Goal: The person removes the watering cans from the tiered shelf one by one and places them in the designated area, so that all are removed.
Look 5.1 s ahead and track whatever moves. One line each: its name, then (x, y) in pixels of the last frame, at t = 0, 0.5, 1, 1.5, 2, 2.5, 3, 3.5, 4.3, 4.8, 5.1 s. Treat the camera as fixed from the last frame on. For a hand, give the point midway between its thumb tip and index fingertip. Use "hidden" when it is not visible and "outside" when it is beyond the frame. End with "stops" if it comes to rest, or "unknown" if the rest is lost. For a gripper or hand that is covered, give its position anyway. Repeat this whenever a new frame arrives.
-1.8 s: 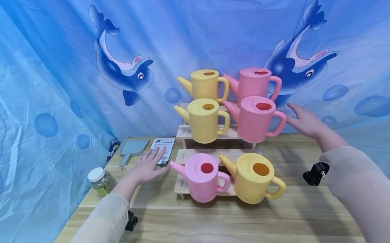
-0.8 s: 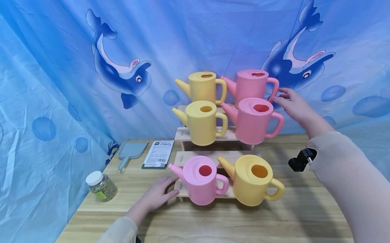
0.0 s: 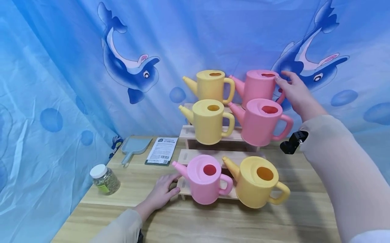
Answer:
pink watering can: (261, 85) (263, 85) (285, 89) (289, 108) (293, 128) (285, 143) (283, 144) (280, 143) (279, 139) stops
right hand: (279, 71) (278, 71) (303, 72) unknown

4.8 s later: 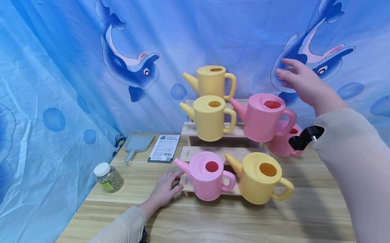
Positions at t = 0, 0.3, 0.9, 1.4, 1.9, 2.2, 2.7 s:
yellow watering can: (211, 81) (211, 81) (211, 81) (211, 81) (211, 81) (211, 79) (224, 70)
right hand: (279, 63) (252, 61) (218, 65) (213, 69) (212, 68) (213, 65) (226, 51)

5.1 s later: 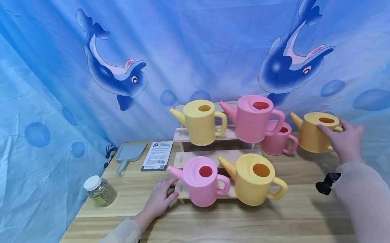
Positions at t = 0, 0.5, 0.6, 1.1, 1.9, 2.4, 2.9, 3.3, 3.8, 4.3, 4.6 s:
yellow watering can: (318, 132) (313, 141) (314, 141) (315, 137) (306, 146) stops
pink watering can: (253, 119) (253, 119) (253, 119) (253, 119) (253, 119) (253, 119) (253, 119) (250, 119) (252, 120) (267, 120) (284, 120)
right hand: (332, 121) (326, 133) (326, 134) (326, 134) (308, 112) (278, 93) (255, 93) (253, 100) (256, 103) (271, 105) (290, 105)

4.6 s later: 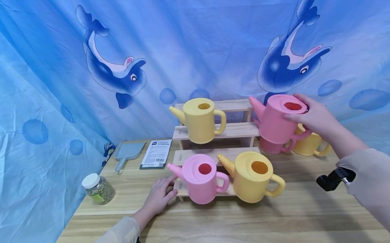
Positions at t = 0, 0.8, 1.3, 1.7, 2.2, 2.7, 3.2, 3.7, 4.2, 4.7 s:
pink watering can: (282, 119) (287, 143) (280, 153) (279, 154) (280, 155) (283, 158) stops
right hand: (288, 104) (292, 132) (283, 143) (282, 144) (281, 144) (288, 141) (273, 123) (226, 104) (199, 106) (195, 105)

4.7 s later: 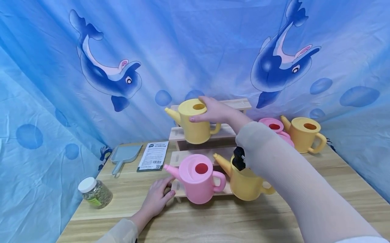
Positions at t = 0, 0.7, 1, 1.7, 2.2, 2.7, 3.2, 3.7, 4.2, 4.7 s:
yellow watering can: (195, 122) (208, 119) (223, 115) (259, 108) (280, 111) (294, 123) (311, 131) (322, 141) (318, 153) (321, 157)
right hand: (190, 106) (204, 102) (220, 98) (262, 90) (285, 95) (299, 108) (320, 115) (332, 127) (327, 142) (331, 148)

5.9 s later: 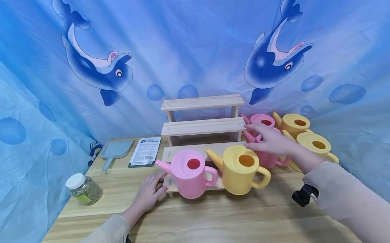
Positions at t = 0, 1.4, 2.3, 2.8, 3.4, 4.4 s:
yellow watering can: (239, 170) (241, 170) (268, 167) (284, 167) (278, 170) (272, 172)
right hand: (244, 136) (236, 159) (267, 156) (282, 156) (278, 161) (214, 149)

